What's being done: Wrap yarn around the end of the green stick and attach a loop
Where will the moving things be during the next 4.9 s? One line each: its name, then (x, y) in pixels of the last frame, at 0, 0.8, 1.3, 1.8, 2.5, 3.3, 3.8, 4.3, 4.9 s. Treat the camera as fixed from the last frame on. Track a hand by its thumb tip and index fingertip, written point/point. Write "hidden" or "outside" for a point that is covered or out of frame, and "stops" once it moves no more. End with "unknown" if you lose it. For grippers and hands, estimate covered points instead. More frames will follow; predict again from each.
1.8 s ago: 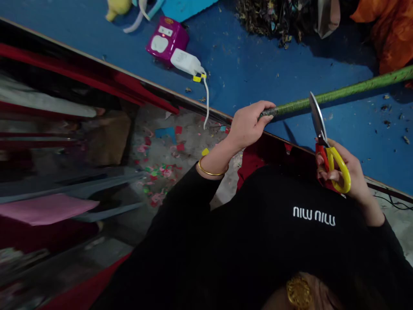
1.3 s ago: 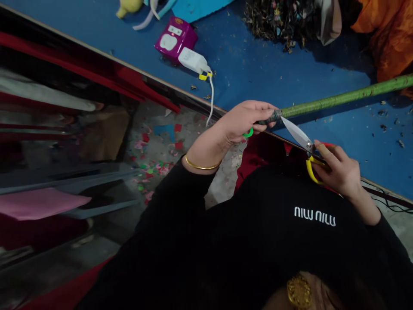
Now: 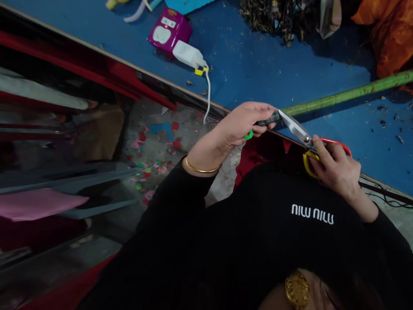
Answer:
green stick with red head: (348, 95) (353, 100) (353, 100) (346, 97) (352, 96) (357, 101) (360, 101) stops
red and yellow scissors: (308, 140) (307, 137) (309, 133) (353, 132) (404, 131) stops
left hand: (277, 113)/(279, 117) (275, 120)/(279, 119) (276, 118)/(280, 116) (274, 117)/(277, 115) (274, 117)/(279, 115) (280, 123)/(282, 122) (280, 124)/(284, 123) stops
right hand: (313, 157)/(313, 135) (314, 153)/(312, 130) (315, 151)/(316, 125) unknown

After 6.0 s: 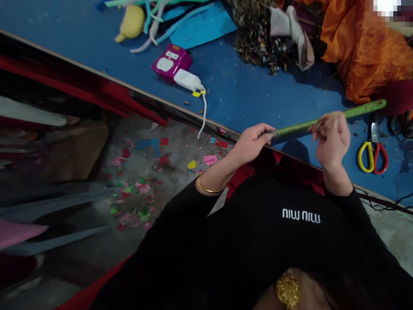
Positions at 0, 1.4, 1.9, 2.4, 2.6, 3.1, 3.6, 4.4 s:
green stick with red head: (329, 121) (325, 122) (330, 124) (357, 120) (392, 105) (395, 91) outside (283, 51)
left hand: (271, 137)/(276, 135) (276, 135)/(274, 136) (278, 140)/(278, 138) (272, 148)/(275, 141) (266, 128)/(274, 132) (283, 126)/(285, 129) (329, 97)/(330, 91) (305, 73)/(298, 76)
right hand: (331, 118)/(316, 126) (273, 135)/(272, 132) (339, 133)/(324, 133) (344, 117)/(340, 116) (363, 110)/(357, 105) (364, 98)/(362, 95) (364, 55)/(352, 53) (320, 128)/(318, 124)

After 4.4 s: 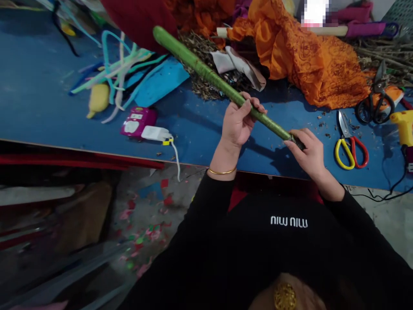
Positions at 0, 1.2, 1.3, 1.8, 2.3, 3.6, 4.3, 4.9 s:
green stick with red head: (221, 84) (216, 86) (214, 86) (211, 92) (208, 101) (211, 91) (213, 92) (212, 95)
red and yellow scissors: (347, 137) (350, 136) (352, 138) (336, 154) (311, 163) (289, 162) (284, 162) (350, 141)
left hand: (253, 94)/(248, 99) (247, 94)/(244, 99) (248, 94)/(244, 99) (221, 86)/(231, 99) (207, 83)/(228, 102) (215, 82)/(227, 106) (210, 80)/(226, 107) (218, 94)/(227, 110)
right hand: (285, 140)/(285, 135) (352, 155)/(361, 136) (355, 156)/(364, 140) (326, 176)/(333, 151) (307, 177)/(309, 157) (293, 171)/(288, 154) (292, 168)/(283, 153) (341, 151)/(350, 137)

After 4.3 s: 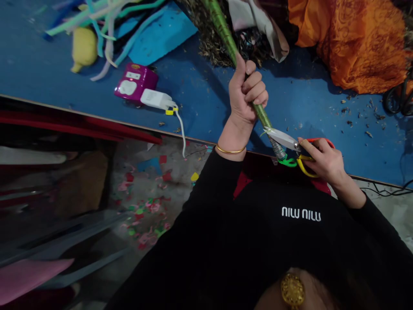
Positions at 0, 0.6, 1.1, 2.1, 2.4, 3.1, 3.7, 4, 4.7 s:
green stick with red head: (233, 52) (230, 61) (238, 60) outside outside (236, 52) (273, 92) (272, 90) (279, 91)
red and yellow scissors: (298, 147) (372, 133) (374, 133) (371, 131) stops
orange patterned cloth: (352, 45) (352, 45) (352, 45) (352, 45) (352, 45) (352, 45) (352, 45) (356, 36) (334, 45)
left hand: (230, 34)/(246, 74) (235, 57)/(246, 78) (251, 44)/(257, 73) (340, 100)/(331, 98) (332, 114)/(322, 113) (265, 20)/(269, 68) (326, 23)/outside (320, 19)/(315, 20) (303, 68)/(302, 70)
right hand: (305, 155)/(298, 139) (362, 142)/(374, 128) (370, 137)/(373, 130) (318, 115)/(314, 127) (316, 123)/(310, 134) (304, 121)/(305, 118) (312, 120)/(317, 115) (314, 121)/(317, 118) (392, 5)/outside

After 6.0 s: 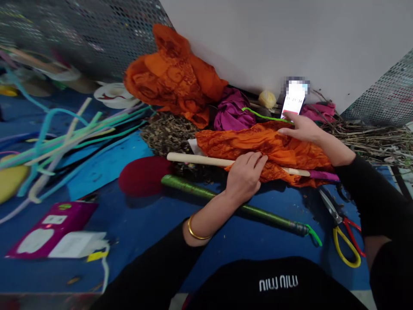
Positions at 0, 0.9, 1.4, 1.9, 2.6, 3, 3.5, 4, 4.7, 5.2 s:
orange patterned cloth: (274, 150) (273, 170) (279, 166) stops
neon green pipe cleaner: (263, 116) (284, 156) (282, 151) stops
pink cloth: (318, 112) (318, 112) (318, 112) (326, 101) (309, 111) (297, 119) (312, 125) (318, 126) (329, 129) (329, 129)
dark green cloth: hidden (297, 129) (297, 129) (297, 129) hidden hidden (279, 127) (279, 127) (309, 121) (310, 120)
right hand: (280, 133)/(282, 118) (282, 172)/(271, 161) (315, 114)/(312, 105) (334, 102)/(333, 97) unknown

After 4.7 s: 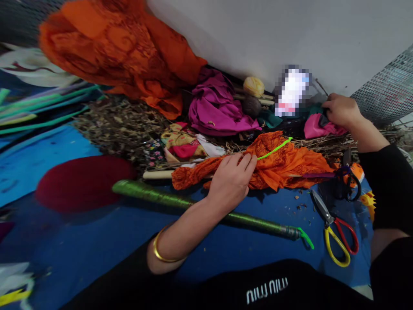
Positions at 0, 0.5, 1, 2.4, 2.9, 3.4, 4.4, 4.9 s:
orange patterned cloth: (268, 164) (270, 165) (269, 163) (262, 163) (265, 165) (263, 167) (275, 198) (276, 214)
magenta cloth: (218, 106) (218, 106) (218, 106) (195, 101) (186, 99) (197, 103) (181, 108) (181, 108)
green yarn spool: hidden hidden hidden hidden hidden hidden (320, 238) (277, 281)
left hand: (245, 175)/(254, 157) (245, 175)/(255, 157) (248, 173)/(259, 147) (255, 165)/(261, 146) (255, 164)/(262, 147) (256, 164)/(262, 147) (272, 214)/(289, 190) outside/(269, 259)

